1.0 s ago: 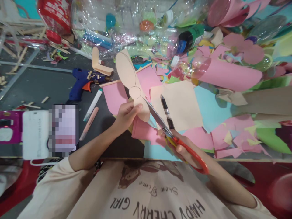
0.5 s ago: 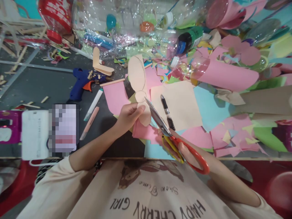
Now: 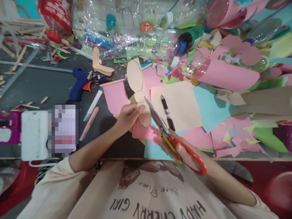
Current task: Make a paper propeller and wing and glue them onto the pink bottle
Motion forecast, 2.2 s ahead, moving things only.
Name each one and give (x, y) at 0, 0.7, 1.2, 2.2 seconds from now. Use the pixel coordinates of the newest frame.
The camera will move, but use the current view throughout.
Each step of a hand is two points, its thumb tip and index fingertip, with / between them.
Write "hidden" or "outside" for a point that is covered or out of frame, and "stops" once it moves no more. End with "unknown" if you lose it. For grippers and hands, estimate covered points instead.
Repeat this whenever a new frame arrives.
red and yellow scissors: (170, 136) (171, 137) (179, 139) (176, 132)
beige paper propeller: (140, 97) (142, 97) (153, 95) (148, 97)
left hand: (145, 105)/(133, 117) (147, 107)/(135, 118) (155, 100)/(146, 111) (148, 104)/(138, 111)
right hand: (175, 145)/(165, 150) (176, 146)/(162, 145) (184, 148)/(161, 135) (180, 139)/(158, 131)

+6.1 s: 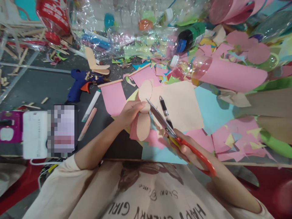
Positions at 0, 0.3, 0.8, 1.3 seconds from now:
left hand: (146, 103)/(142, 114) (148, 102)/(148, 114) (152, 101)/(146, 114) (152, 105)/(144, 119)

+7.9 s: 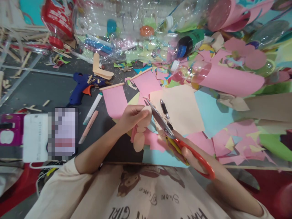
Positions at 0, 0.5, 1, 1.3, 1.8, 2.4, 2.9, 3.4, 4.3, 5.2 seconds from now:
red and yellow scissors: (173, 138) (174, 139) (191, 120) (199, 113) (204, 109) stops
beige paper propeller: (141, 128) (141, 128) (142, 126) (140, 118) (142, 118) (143, 119) (147, 112) (145, 88) (162, 94) (163, 91)
blue glue gun: (83, 84) (83, 84) (83, 84) (83, 84) (83, 84) (83, 84) (83, 84) (83, 84) (83, 84) (47, 55)
thin beige paper offcut: hidden hidden (158, 114) (158, 114) (159, 115) (161, 100) (193, 92) (229, 83) stops
left hand: (154, 110)/(140, 121) (152, 110)/(137, 121) (147, 106)/(141, 115) (140, 99)/(135, 104) (143, 98)/(138, 102) (146, 98)/(140, 102) (141, 96)/(131, 97) (133, 93)/(122, 97) (127, 91)/(128, 90) (69, 86)/(50, 66)

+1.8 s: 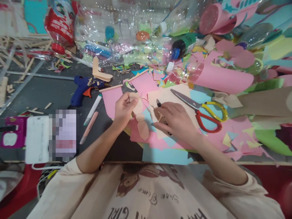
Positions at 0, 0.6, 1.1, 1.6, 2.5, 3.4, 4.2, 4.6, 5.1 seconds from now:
beige paper propeller: (140, 117) (142, 118) (145, 112) (142, 89) (159, 94) (160, 91) (156, 95) stops
blue glue gun: (84, 86) (84, 86) (84, 86) (84, 86) (84, 86) (51, 61) (126, 91) (126, 91) (118, 87)
thin beige paper offcut: (156, 114) (157, 100) (188, 91) (221, 81) stops
left hand: (140, 98)/(136, 102) (144, 98)/(138, 102) (139, 96)/(129, 98) (131, 93)/(121, 98) (125, 92)/(127, 91) (70, 89)/(53, 71) (127, 100)/(121, 93) (125, 100)/(120, 95) (126, 98)/(115, 90)
right hand: (152, 124)/(156, 114) (162, 97)/(154, 100) (187, 77)/(193, 61) (180, 76)/(176, 70) (155, 98)/(158, 82) (156, 100)/(162, 77) (152, 104)/(155, 79) stops

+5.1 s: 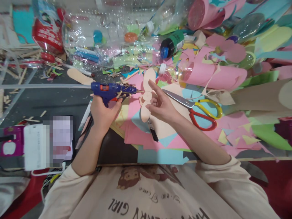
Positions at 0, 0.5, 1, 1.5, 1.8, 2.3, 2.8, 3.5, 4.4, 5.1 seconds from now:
beige paper propeller: (147, 96) (148, 96) (148, 96) (146, 98) (146, 98) (147, 98) (148, 96) (148, 96) (144, 100) (137, 96)
blue glue gun: (109, 91) (118, 95) (116, 95) (116, 93) (120, 95) (119, 96) (91, 87) (58, 93) (57, 96) (57, 96)
plastic bottle wrapped in pink paper: (203, 74) (203, 74) (203, 74) (203, 74) (203, 74) (203, 74) (203, 74) (203, 74) (203, 74) (197, 87)
left hand: (119, 101)/(108, 94) (118, 104)/(112, 99) (115, 103)/(110, 99) (115, 103)/(109, 97) (118, 104)/(113, 98) (116, 105)/(113, 100) (97, 100)/(85, 89) (68, 105)/(52, 95) (144, 109)/(141, 88) (138, 103)/(133, 85)

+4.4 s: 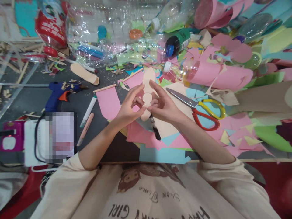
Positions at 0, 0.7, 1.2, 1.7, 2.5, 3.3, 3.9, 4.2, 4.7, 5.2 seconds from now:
beige paper propeller: (147, 97) (141, 93) (142, 95) (142, 96) (141, 89) (139, 85) (138, 84) (132, 93) (132, 93) (134, 95)
plastic bottle wrapped in pink paper: (208, 73) (202, 86) (196, 97) (194, 97) (192, 95) (187, 93) (186, 94) (181, 99) (183, 99) (171, 99)
left hand: (147, 107)/(146, 85) (141, 101)/(136, 82) (143, 104)/(141, 85) (144, 107)/(145, 87) (136, 103)/(141, 86) (132, 108)/(138, 87) (128, 104)/(133, 83) (129, 109)/(133, 79) (126, 108)/(136, 79) unknown

